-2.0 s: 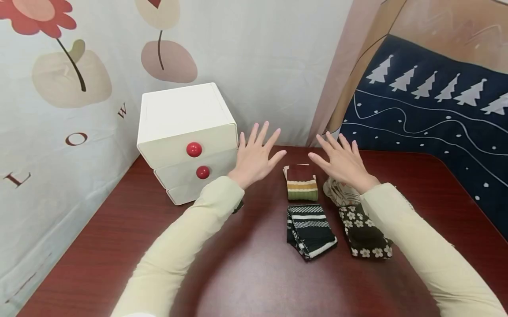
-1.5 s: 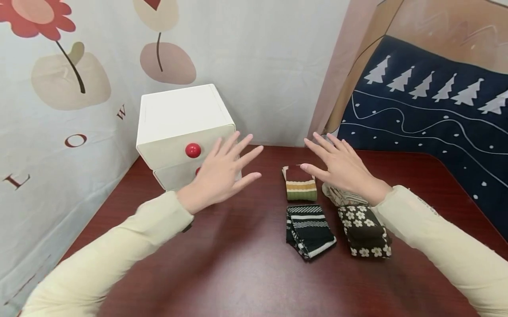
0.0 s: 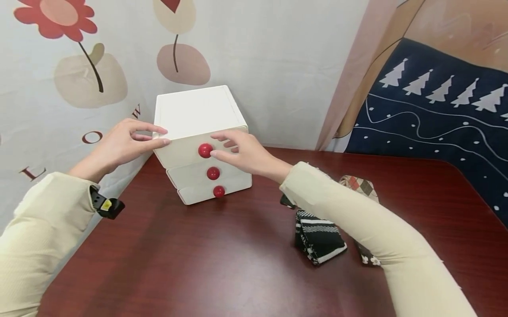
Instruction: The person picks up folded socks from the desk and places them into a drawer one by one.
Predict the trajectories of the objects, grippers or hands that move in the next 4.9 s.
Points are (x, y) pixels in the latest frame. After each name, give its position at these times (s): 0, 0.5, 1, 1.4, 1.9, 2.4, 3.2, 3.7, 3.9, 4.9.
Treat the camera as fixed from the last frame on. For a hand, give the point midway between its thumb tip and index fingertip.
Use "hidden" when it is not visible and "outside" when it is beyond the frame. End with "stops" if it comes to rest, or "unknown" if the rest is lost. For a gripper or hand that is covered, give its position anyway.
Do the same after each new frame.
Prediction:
white drawer with red knob: (201, 150) (200, 149) (201, 152) (204, 165) (210, 187) (212, 196) stops
brown floral folded socks: (368, 255) (368, 255) (368, 255) (368, 255) (368, 255) (368, 255) (368, 255) (368, 255) (368, 255) (376, 238)
right hand: (204, 145) (195, 151) (196, 154) (198, 170) (205, 195) (208, 206) (289, 184) (362, 199) (369, 212) (371, 220)

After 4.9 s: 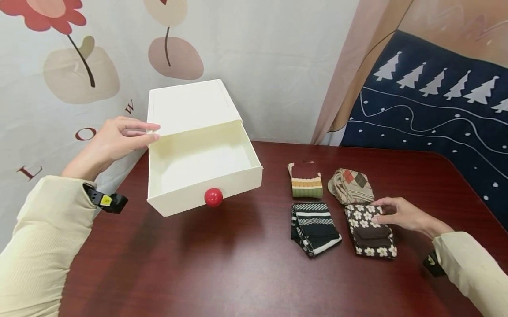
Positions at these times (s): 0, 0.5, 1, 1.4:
brown floral folded socks: (371, 231) (371, 233) (369, 231) (368, 204)
right hand: (365, 213) (368, 216) (374, 213) (378, 185)

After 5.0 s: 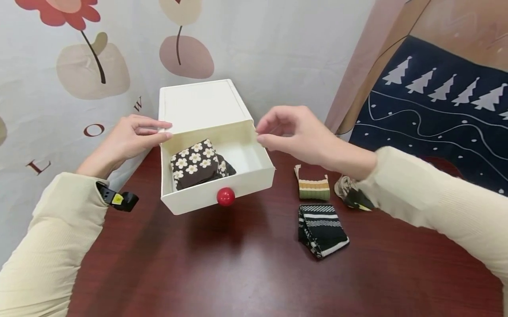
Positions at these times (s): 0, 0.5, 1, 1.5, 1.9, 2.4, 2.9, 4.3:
beige argyle folded socks: (350, 191) (350, 191) (350, 191) (350, 191) (360, 187) (360, 187) (361, 189) (366, 189)
right hand: (250, 139) (328, 159) (365, 162) (362, 170) (357, 175) (354, 179) stops

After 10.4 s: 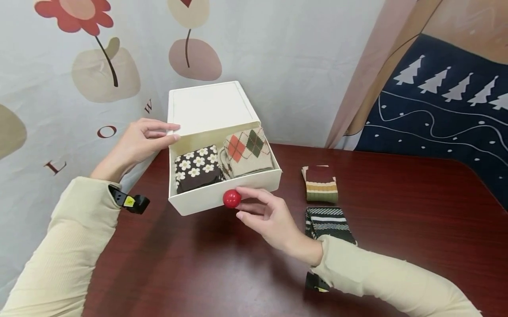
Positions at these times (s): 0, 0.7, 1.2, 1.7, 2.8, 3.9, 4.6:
white drawer with red knob: (225, 195) (223, 180) (218, 159) (216, 147) (214, 139) stops
white drawer with red knob: hidden hidden (212, 174) (212, 174) (220, 168) (227, 195) (231, 215)
right hand: (229, 203) (221, 182) (215, 160) (212, 147) (217, 169) (226, 200) (230, 220)

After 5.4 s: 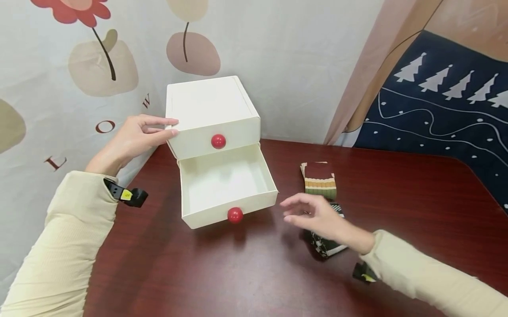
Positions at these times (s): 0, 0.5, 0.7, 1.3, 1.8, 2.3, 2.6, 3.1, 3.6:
black and white striped folded socks: (328, 241) (328, 241) (328, 241) (327, 227) (326, 226) (326, 227) (326, 228) (325, 231) (321, 223)
right hand: (277, 214) (324, 203) (329, 204) (324, 210) (322, 211) (323, 216) (322, 216) (323, 219) (322, 210)

